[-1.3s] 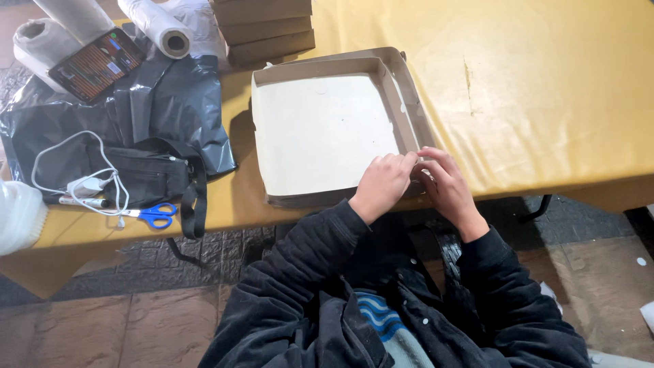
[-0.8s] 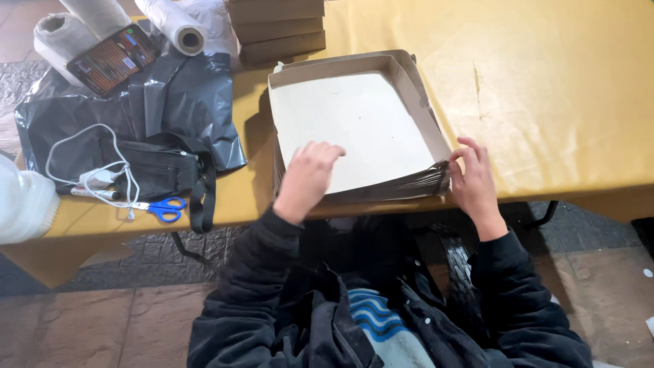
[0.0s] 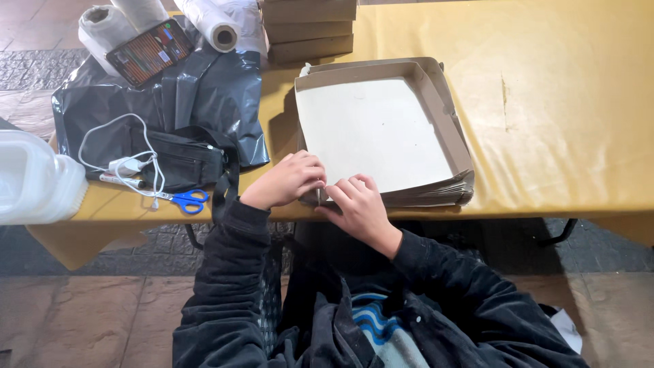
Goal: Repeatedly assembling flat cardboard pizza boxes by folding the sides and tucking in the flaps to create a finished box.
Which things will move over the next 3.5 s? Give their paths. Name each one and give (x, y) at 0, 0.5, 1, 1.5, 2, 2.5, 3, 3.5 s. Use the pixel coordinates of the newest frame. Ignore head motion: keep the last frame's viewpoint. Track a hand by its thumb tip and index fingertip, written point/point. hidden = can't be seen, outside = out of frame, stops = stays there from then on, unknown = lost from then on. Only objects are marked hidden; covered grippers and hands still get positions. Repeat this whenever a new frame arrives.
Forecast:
brown and white cardboard pizza box tray: (376, 131) (377, 137) (398, 131) (386, 123) (390, 127) (401, 140) (391, 125) (385, 123)
left hand: (324, 184)/(318, 185) (297, 148)/(310, 150) (293, 150)/(303, 157) (322, 173)/(324, 173) (329, 163)/(328, 163) (292, 131)/(308, 130) (312, 162)/(312, 177) (326, 172)/(322, 165)
right hand: (316, 210)/(328, 195) (342, 216)/(344, 218) (445, 207)/(442, 197) (448, 184)/(435, 171) (344, 192)/(342, 193) (401, 214)/(396, 215) (481, 169)/(475, 166) (469, 171)/(467, 148)

